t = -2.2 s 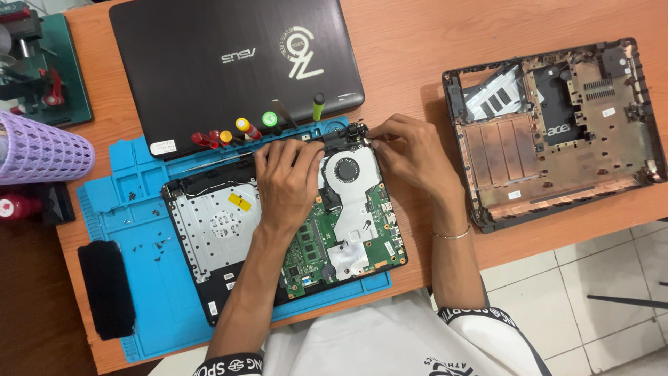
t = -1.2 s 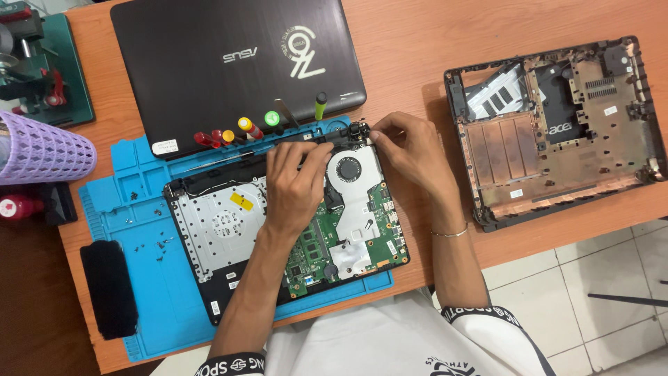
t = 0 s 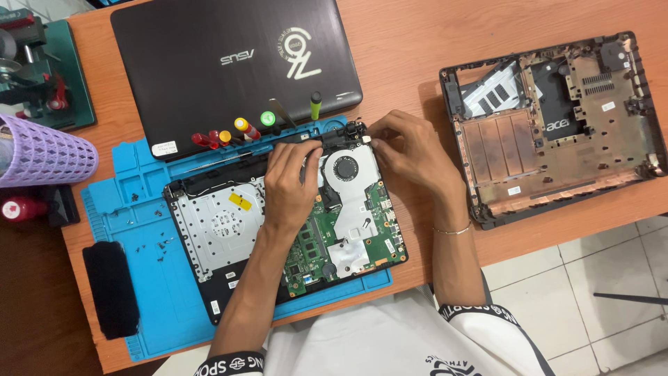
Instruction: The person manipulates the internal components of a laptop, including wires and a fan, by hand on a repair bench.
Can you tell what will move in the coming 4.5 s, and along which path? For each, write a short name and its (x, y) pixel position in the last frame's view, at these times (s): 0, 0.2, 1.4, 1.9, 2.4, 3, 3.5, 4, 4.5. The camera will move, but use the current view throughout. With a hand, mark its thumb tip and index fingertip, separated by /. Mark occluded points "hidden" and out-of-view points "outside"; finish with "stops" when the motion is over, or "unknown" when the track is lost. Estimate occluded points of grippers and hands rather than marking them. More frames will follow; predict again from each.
left hand: (318, 153)/(316, 144) (319, 153)/(317, 145) (319, 155)/(318, 144) (313, 158)/(319, 147) (318, 158)/(323, 151) (327, 151)/(328, 149) (321, 154)/(322, 154) (324, 157)/(327, 155) (321, 165)/(326, 159)
right hand: (372, 141)/(369, 132) (372, 136)/(370, 130) (366, 137)/(371, 135) (364, 141)/(370, 135) (368, 143)/(364, 135) (369, 147)/(357, 140) stops

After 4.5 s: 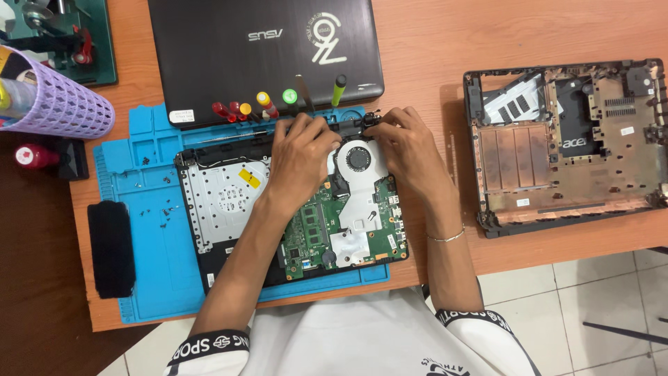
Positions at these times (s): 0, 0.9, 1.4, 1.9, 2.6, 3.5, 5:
left hand: (329, 149)/(335, 144) (327, 140)/(329, 137) (340, 136)/(341, 134) (331, 140)/(333, 135) (325, 140)/(329, 136) (319, 154)/(321, 148) (321, 174)/(329, 161)

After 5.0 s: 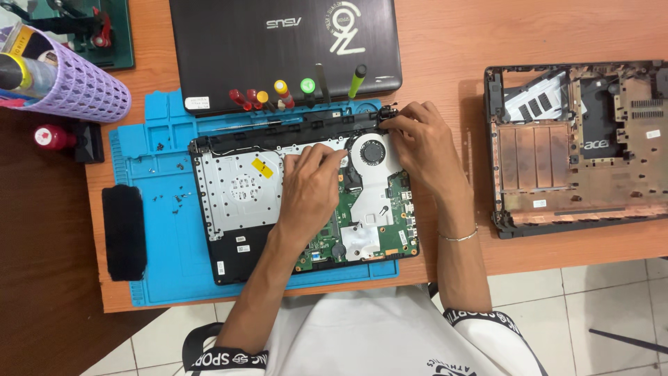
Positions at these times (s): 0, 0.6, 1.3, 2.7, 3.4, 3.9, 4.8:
left hand: (335, 169)/(344, 155) (335, 160)/(343, 150) (338, 164)/(348, 153) (332, 177)/(341, 165) (343, 184)/(340, 172) (345, 183)/(342, 174) (335, 166)/(332, 159)
right hand: (394, 134)/(384, 125) (396, 134)/(386, 124) (396, 133)/(386, 125) (358, 139)/(385, 129) (359, 139)/(386, 131) (363, 138)/(387, 130) (365, 137)/(385, 128)

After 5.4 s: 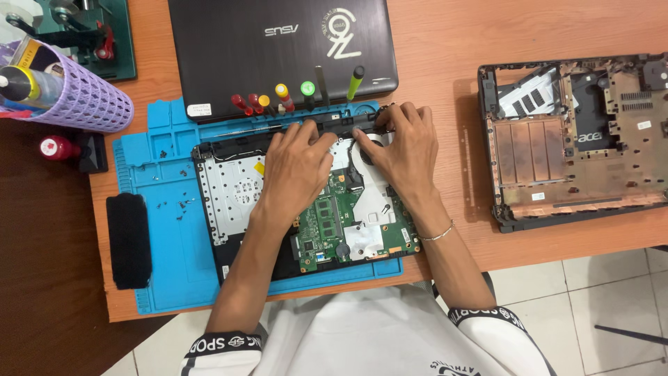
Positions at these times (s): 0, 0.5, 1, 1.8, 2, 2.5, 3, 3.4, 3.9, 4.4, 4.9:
left hand: (327, 154)/(331, 140) (333, 139)/(332, 135) (328, 137)/(336, 134) (343, 136)/(343, 130) (340, 135)/(342, 132) (332, 136)/(345, 130) (339, 131)/(349, 131) (345, 127)/(350, 121) (328, 137)/(339, 131) (325, 136)/(339, 134) (339, 137)/(339, 130)
right hand: (357, 132)/(381, 129) (360, 132)/(381, 128) (361, 133)/(382, 128) (388, 130)/(383, 120) (394, 131)/(386, 118) (396, 132)/(395, 119) (396, 132)/(394, 121) (396, 132)/(395, 122) (390, 128)/(392, 122) (388, 128)/(392, 123) (390, 133)/(392, 119)

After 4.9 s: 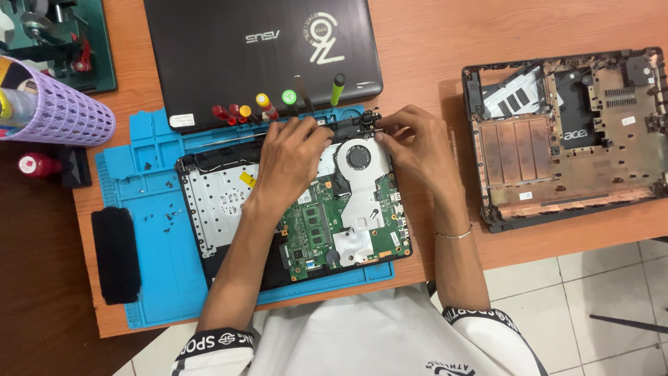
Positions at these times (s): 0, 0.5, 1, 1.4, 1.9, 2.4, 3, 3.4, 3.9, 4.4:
left hand: (327, 143)/(327, 136) (324, 142)/(324, 138) (324, 147)/(326, 139) (322, 144)/(322, 140) (323, 145)/(323, 136) (320, 147)/(313, 142) (327, 155)/(323, 151) (330, 158)/(325, 143) (330, 158)/(329, 155) (332, 159)/(330, 148)
right hand: (379, 137)/(380, 122) (377, 134)/(377, 122) (370, 137)/(373, 125) (365, 134)/(367, 123) (363, 144)/(360, 134) (365, 143)/(363, 135) (340, 163)/(340, 143) (349, 153)/(351, 143) stops

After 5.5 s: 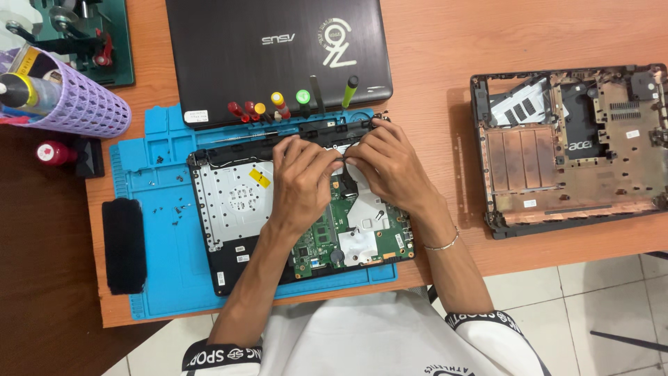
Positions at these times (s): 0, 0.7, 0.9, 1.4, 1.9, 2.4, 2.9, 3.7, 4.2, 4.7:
thin black laptop cable: (344, 157) (344, 158) (343, 157) (344, 157) (344, 156) (346, 147) (347, 145) stops
left hand: (339, 164)/(338, 156) (339, 162)/(334, 157) (337, 158)/(332, 155) (337, 157)/(338, 161) (338, 160)/(336, 154) (336, 153)/(334, 151) (341, 144)/(338, 141) (346, 143)/(342, 137) (346, 145)/(341, 142) (347, 140)/(349, 132)
right hand: (350, 160)/(350, 155) (348, 163)/(349, 156) (350, 161)/(346, 150) (356, 158)/(352, 151) (356, 165)/(355, 139) (396, 145)/(391, 128) (398, 141)/(396, 128) (391, 135)/(394, 127) (391, 133)/(393, 129) (384, 131)/(391, 131)

